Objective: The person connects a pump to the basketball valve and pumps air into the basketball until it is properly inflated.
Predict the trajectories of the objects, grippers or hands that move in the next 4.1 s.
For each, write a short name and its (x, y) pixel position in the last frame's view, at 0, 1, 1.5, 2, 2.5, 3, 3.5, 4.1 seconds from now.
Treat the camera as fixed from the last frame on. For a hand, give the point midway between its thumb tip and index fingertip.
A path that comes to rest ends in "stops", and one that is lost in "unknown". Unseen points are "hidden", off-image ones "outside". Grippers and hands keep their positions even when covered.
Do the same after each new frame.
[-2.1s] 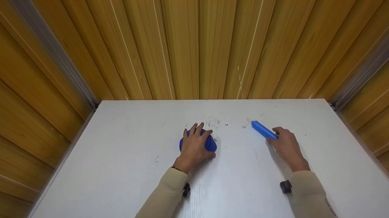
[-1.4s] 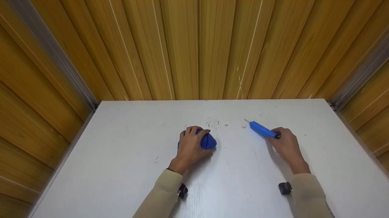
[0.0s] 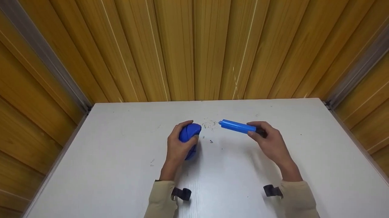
small blue basketball: (190, 140) (190, 143) (189, 143) (189, 145) (190, 146) (189, 147) (190, 148) (192, 151)
blue hand pump: (239, 127) (233, 134) (231, 135) (230, 136) (231, 135) (231, 135) (230, 138) (232, 138)
left hand: (198, 130) (199, 133) (200, 134) (200, 135) (200, 136) (199, 137) (199, 137) (201, 140)
right hand: (252, 130) (244, 135) (242, 136) (242, 135) (243, 135) (242, 136) (238, 141) (240, 141)

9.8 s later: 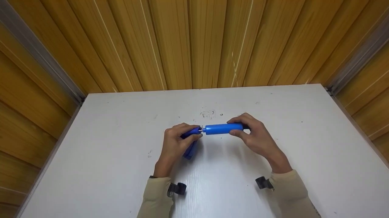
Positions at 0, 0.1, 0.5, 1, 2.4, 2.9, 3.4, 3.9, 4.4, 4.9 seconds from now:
small blue basketball: (190, 141) (190, 141) (191, 141) (192, 141) (185, 139) (175, 139) (176, 141) (171, 140) stops
blue hand pump: (226, 128) (226, 128) (225, 128) (224, 129) (217, 130) (205, 134) (209, 137) stops
left hand: (203, 132) (204, 132) (205, 132) (205, 133) (198, 130) (187, 132) (191, 134) (207, 134) (221, 137) (220, 136)
right hand: (232, 130) (232, 130) (232, 131) (230, 131) (230, 132) (221, 141) (226, 142) (231, 138) stops

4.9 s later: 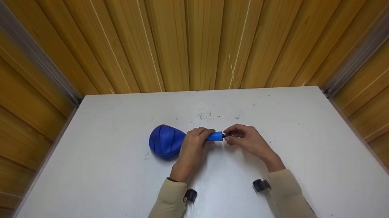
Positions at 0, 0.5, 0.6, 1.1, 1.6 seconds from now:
right hand: (228, 139) (242, 134) (247, 133) (251, 129) (251, 127)

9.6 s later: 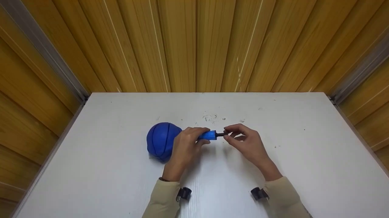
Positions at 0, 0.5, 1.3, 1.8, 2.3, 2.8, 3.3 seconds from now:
right hand: (228, 135) (251, 127) (223, 137) (240, 132) (252, 130) (236, 132) (223, 137)

